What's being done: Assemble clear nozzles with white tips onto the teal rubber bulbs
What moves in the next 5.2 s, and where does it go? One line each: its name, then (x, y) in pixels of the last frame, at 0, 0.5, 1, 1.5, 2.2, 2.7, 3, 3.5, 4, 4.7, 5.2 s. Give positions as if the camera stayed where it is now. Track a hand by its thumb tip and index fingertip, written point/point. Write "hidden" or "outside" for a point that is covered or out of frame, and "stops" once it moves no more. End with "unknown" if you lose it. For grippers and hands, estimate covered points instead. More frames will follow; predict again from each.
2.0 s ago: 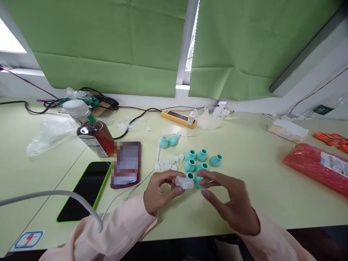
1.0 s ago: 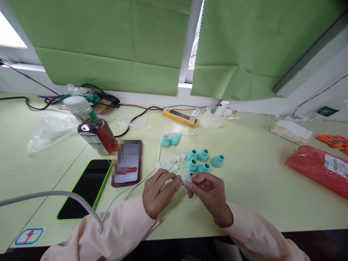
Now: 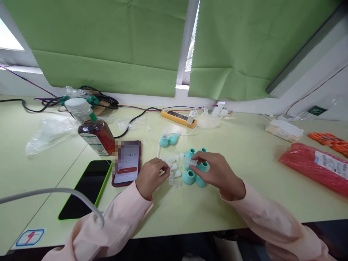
teal rubber bulb: (173, 139) (173, 139) (173, 139) (173, 138) (208, 181) (209, 172) (199, 182) (224, 178) (234, 176) (221, 175) (221, 175)
clear plastic nozzle: hidden hidden hidden hidden (184, 181) (186, 170) (178, 183) (171, 182) (176, 172) (179, 181) (182, 176)
white nozzle tip: hidden hidden hidden hidden (175, 182) (171, 161) hidden hidden hidden hidden hidden
left hand: (167, 168)/(169, 172) (165, 172)/(164, 167) (163, 178)/(165, 172) (168, 176)/(163, 166) (184, 186)/(178, 186) (172, 165)/(173, 156) (186, 189)/(181, 180) (173, 169)/(172, 192) (184, 179)/(181, 170) (182, 174)/(184, 185) (183, 180)/(180, 168)
right hand: (192, 167)/(193, 164) (183, 166)/(183, 161) (192, 147)/(187, 139) (174, 128)/(180, 136) (191, 186)/(193, 177) (193, 173)/(196, 168) (186, 181)/(189, 177) (218, 178)/(210, 175) (227, 173)/(236, 173) (224, 180)/(226, 168) (185, 183)/(185, 176)

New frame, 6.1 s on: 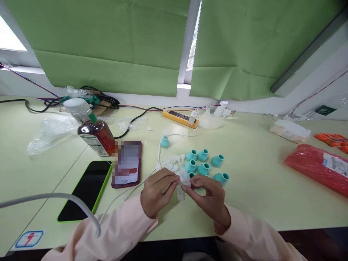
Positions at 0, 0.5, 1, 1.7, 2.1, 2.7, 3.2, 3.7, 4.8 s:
teal rubber bulb: (165, 142) (165, 142) (165, 142) (188, 166) (208, 187) (206, 185) (197, 191) stops
clear plastic nozzle: (185, 178) (192, 170) (181, 163) hidden hidden hidden hidden hidden hidden
clear plastic nozzle: (165, 136) (165, 136) (165, 136) (184, 159) (202, 180) (195, 175) (188, 173) (190, 170) (187, 173)
white nozzle tip: hidden hidden hidden hidden (195, 175) (175, 162) hidden hidden hidden
left hand: (177, 182)/(182, 181) (176, 181)/(179, 184) (169, 170)/(173, 171) (167, 137)/(169, 128) (200, 182)/(194, 173) (177, 164)/(176, 162) (188, 180)/(187, 176) (183, 179)/(191, 176) (182, 179)/(186, 179)
right hand: (185, 187)/(194, 192) (192, 179)/(200, 185) (184, 167)/(182, 164) (194, 174)/(193, 175) (192, 184)/(192, 168) (195, 188)/(198, 178) (193, 179)/(193, 182) (195, 177)/(197, 180) (192, 177)/(195, 181)

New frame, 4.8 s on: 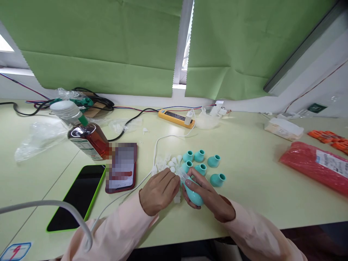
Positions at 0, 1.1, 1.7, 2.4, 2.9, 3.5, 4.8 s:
teal rubber bulb: (194, 192) (257, 177) (220, 156) stops
clear plastic nozzle: (182, 176) (179, 192) (173, 175) (188, 181) (190, 179) (189, 178) (190, 183)
left hand: (178, 182)/(181, 182) (181, 177)/(173, 186) (184, 182)/(181, 170) (185, 186)/(192, 183) (183, 183)/(190, 179) (183, 185)/(189, 183) (183, 183)/(183, 186)
right hand: (187, 180)/(191, 184) (253, 174)/(249, 166) (228, 154)/(232, 145) (192, 190)/(194, 180) (193, 190)/(196, 180) (192, 187)/(195, 179) (190, 187)/(192, 183)

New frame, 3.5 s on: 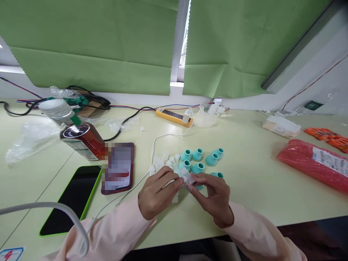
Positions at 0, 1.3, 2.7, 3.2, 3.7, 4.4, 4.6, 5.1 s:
teal rubber bulb: (217, 176) (217, 176) (217, 176) (217, 176) (217, 177) (215, 163) (218, 164) (219, 168)
teal rubber bulb: (184, 180) (184, 180) (184, 180) (184, 180) (185, 167) (179, 151) (179, 147) (182, 150)
teal rubber bulb: (198, 183) (198, 183) (198, 183) (199, 176) (197, 161) (191, 149) (191, 146) (194, 148)
teal rubber bulb: (197, 154) (197, 154) (197, 154) (197, 154) (200, 149) (204, 147) (206, 147) (209, 146)
teal rubber bulb: (185, 155) (185, 155) (185, 155) (185, 155) (186, 149) (182, 139) (181, 136) (182, 134)
teal rubber bulb: (185, 165) (185, 165) (185, 165) (185, 165) (182, 157) (181, 144) (181, 141) (185, 139)
teal rubber bulb: (198, 168) (198, 168) (198, 168) (199, 164) (203, 155) (203, 153) stops
clear plastic nozzle: (186, 178) (187, 183) (187, 213) (181, 192) (183, 177) (178, 161) (178, 156) (184, 158)
left hand: (180, 185)/(186, 183) (180, 183)/(180, 187) (170, 193)/(172, 195) (171, 171)/(170, 171) (183, 200)/(180, 167) (176, 164)/(175, 151) (176, 160)/(175, 149) (177, 172)/(177, 153)
right hand: (189, 187)/(192, 179) (187, 187)/(190, 183) (195, 220)/(195, 215) (186, 196)/(184, 196) (186, 182)/(187, 181) (180, 164)/(181, 162) (180, 160)/(181, 159) (186, 161)/(188, 161)

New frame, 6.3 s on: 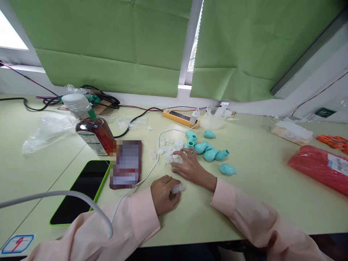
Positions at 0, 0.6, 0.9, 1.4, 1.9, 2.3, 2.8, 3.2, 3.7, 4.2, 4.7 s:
teal rubber bulb: (189, 147) (189, 147) (189, 147) (189, 147) (189, 147) (189, 147) (189, 147) (189, 147) (189, 151) (184, 180) (193, 177)
clear plastic nozzle: (178, 188) (175, 180) (173, 180) (173, 181) (174, 181) (177, 183) (179, 188) (177, 183) (174, 185) (176, 177) (177, 179)
left hand: (178, 192)/(181, 186) (179, 184)/(178, 177) (179, 184)/(178, 177) (179, 184)/(178, 179) (180, 185)/(180, 181) (180, 186)/(182, 178) (182, 191)/(184, 184) (180, 188)/(181, 182) (180, 189)/(176, 185) (178, 183)/(176, 178) (176, 182)/(178, 176)
right hand: (174, 169)/(172, 166) (184, 176)/(178, 176) (182, 180)/(177, 178) (182, 182)/(176, 178) (182, 186)/(175, 180) (180, 184)/(175, 180) (182, 186)/(176, 187) (189, 169)/(187, 156) (192, 153)/(189, 149) (187, 185)/(184, 170) (190, 182)/(185, 174)

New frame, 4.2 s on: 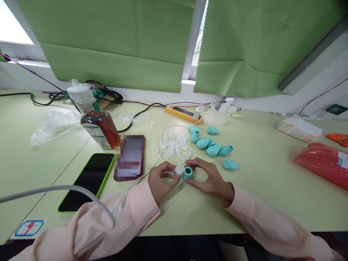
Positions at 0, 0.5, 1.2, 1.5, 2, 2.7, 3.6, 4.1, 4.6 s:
teal rubber bulb: (188, 173) (197, 171) (195, 177) (195, 179) (194, 180) (167, 181) (171, 183) stops
clear plastic nozzle: (179, 170) (180, 172) (180, 175) (180, 177) (182, 175) (171, 165) (182, 176) (180, 177) (179, 178)
white nozzle tip: hidden hidden hidden hidden hidden (183, 147) (190, 173) (188, 175) (187, 174)
left hand: (181, 176)/(179, 172) (179, 175)/(181, 170) (184, 178)/(184, 175) (185, 182)/(185, 177) (189, 187)/(190, 172) (177, 167)/(173, 167) (187, 179)/(181, 190) stops
right hand: (191, 178)/(188, 164) (193, 176)/(188, 168) (189, 179)/(187, 175) (189, 187)/(187, 179) (184, 190)/(186, 172) (188, 148)/(181, 149) (192, 177)/(187, 169) (189, 179)/(186, 173) (187, 179)/(183, 172)

